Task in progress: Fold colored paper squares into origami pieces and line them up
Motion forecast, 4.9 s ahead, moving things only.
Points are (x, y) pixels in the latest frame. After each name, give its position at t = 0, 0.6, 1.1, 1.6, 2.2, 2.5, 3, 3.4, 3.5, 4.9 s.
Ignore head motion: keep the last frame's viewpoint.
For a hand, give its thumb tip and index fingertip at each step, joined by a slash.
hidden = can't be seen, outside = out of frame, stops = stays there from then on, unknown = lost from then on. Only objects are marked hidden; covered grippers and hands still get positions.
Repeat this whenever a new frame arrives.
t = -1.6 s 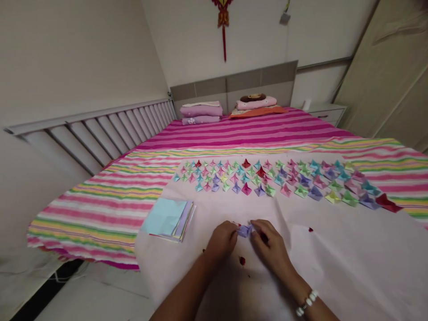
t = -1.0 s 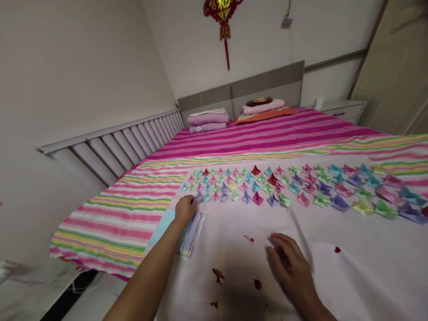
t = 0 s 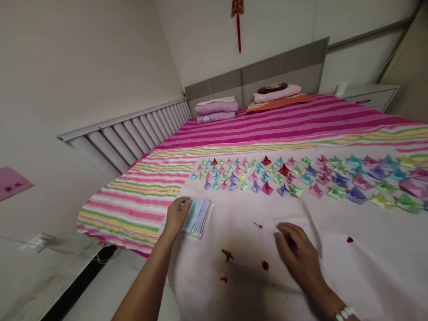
light blue paper square: (191, 215) (159, 234) (156, 240) (157, 236) (136, 234) (131, 263) outside (297, 311) (301, 315) outside
left hand: (190, 199)/(191, 198) (194, 232)/(191, 218) (188, 231)/(189, 219) (187, 227)/(190, 219) (165, 208)/(169, 207) (170, 211)/(172, 207) (235, 249)/(239, 255) (250, 277)/(232, 228) (254, 285)/(228, 225) (258, 281)/(259, 264)
right hand: (278, 234)/(277, 227) (301, 259)/(298, 247) (323, 285)/(321, 269) (321, 282)/(321, 269) (323, 282)/(320, 269) (305, 277)/(302, 264) (291, 283)/(284, 248) (305, 286)/(305, 284) (307, 292)/(304, 284) outside/(285, 289)

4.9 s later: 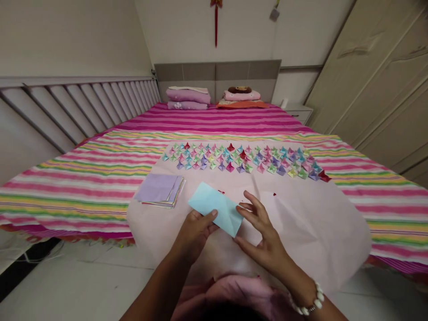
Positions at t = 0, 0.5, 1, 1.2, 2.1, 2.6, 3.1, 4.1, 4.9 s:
light blue paper square: (216, 209) (218, 207) (222, 203) (226, 206) (232, 217) (235, 229) (231, 224) (228, 226) (236, 236)
left hand: (221, 209)/(222, 203) (223, 213)/(228, 209) (227, 216)/(228, 212) (231, 219)/(230, 218) (228, 221)/(224, 210) (230, 223)/(228, 223) (224, 220)/(222, 223) (221, 214)/(218, 209) (225, 232)/(228, 231)
right hand: (239, 233)/(237, 208) (239, 227)/(233, 224) (233, 225)/(235, 223) (233, 222)/(236, 204) (230, 224)/(227, 218) (230, 221)/(232, 208) (236, 212)/(232, 211) (225, 226)/(235, 232) (235, 212)/(238, 227)

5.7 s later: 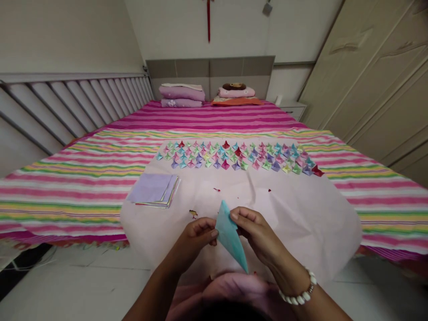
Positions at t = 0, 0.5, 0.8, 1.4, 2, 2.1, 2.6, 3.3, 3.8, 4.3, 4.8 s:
light blue paper square: (229, 235) (232, 238) (232, 235) (229, 222) (226, 230) (226, 230) (224, 223) (221, 208) (218, 214) (220, 213) (220, 212)
left hand: (219, 231)/(222, 230) (220, 234)/(222, 235) (220, 232)/(223, 232) (226, 222)/(222, 213) (221, 228)/(224, 217) (223, 231)/(224, 219) (220, 226)/(222, 217) (218, 216)/(214, 227) (221, 215)/(221, 222) (219, 217)/(208, 195) (216, 222)/(217, 218)
right hand: (230, 214)/(231, 224) (229, 214)/(229, 220) (229, 219)/(227, 216) (224, 220)/(222, 224) (231, 224)/(225, 218) (230, 223)/(226, 218) (227, 221)/(228, 218) (225, 221)/(226, 217) (217, 229)/(222, 234) (220, 227)/(225, 233) (219, 227)/(225, 232)

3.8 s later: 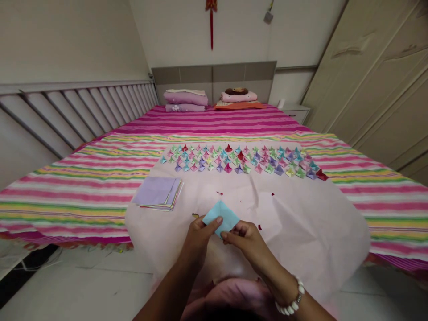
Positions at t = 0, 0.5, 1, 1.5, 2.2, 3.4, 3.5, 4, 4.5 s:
light blue paper square: (221, 218) (223, 216) (223, 215) (223, 217) (223, 218) (226, 216) (226, 214) (225, 222) (228, 227)
left hand: (224, 218)/(224, 226) (222, 220)/(211, 198) (219, 226)/(220, 221) (220, 227)/(224, 219) (217, 235)/(230, 224) (212, 210)/(203, 196) (221, 219)/(215, 202) (220, 227)/(218, 238) (226, 236)/(234, 247)
right hand: (220, 232)/(225, 237) (223, 230)/(228, 237) (222, 230)/(228, 235) (222, 231)/(224, 232) (230, 225)/(226, 229) (232, 217)/(237, 228) (232, 216)/(237, 227) (237, 236)/(229, 204) (233, 227)/(236, 228)

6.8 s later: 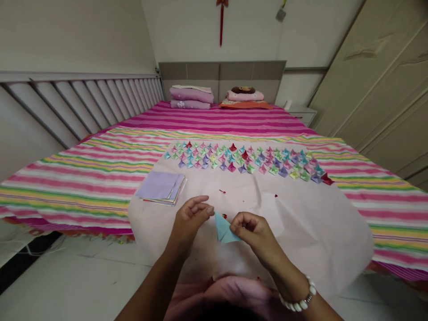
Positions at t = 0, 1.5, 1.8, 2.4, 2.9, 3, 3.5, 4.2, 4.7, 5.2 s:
light blue paper square: (225, 230) (232, 228) (232, 221) (228, 226) (230, 229) (231, 231) (226, 223) (234, 216) (236, 222) (232, 214)
left hand: (217, 211)/(210, 199) (226, 227)/(228, 229) (230, 222)/(225, 212) (225, 224)/(230, 211) (232, 233)/(233, 217) (229, 223)/(231, 216) (225, 217)/(219, 209) (233, 227)/(230, 235) (237, 230)/(232, 243) (232, 226)/(229, 232)
right hand: (229, 225)/(234, 232) (232, 223)/(230, 223) (230, 221)/(231, 223) (235, 225)/(225, 224) (239, 224)/(230, 223) (238, 225)/(230, 225) (228, 226)/(229, 212) (231, 218)/(233, 219) (238, 209)/(239, 216) (233, 219)/(233, 226)

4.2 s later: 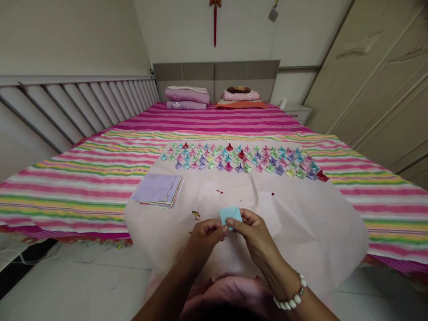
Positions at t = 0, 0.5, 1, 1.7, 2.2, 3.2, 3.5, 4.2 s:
light blue paper square: (231, 217) (233, 222) (229, 215) (224, 222) (226, 224) (224, 222) (225, 215) (227, 228)
left hand: (230, 227)/(227, 236) (234, 231)/(230, 244) (229, 227)/(226, 232) (223, 224)/(220, 222) (221, 227)/(225, 223) (218, 217)/(217, 229) (226, 221)/(225, 225) (230, 238)/(232, 243)
right hand: (227, 218)/(230, 219) (234, 210)/(236, 216) (229, 220)/(230, 227) (225, 228)/(225, 213) (230, 227)/(228, 224) (228, 222)/(229, 231) (230, 217)/(229, 226) (229, 225)/(230, 228)

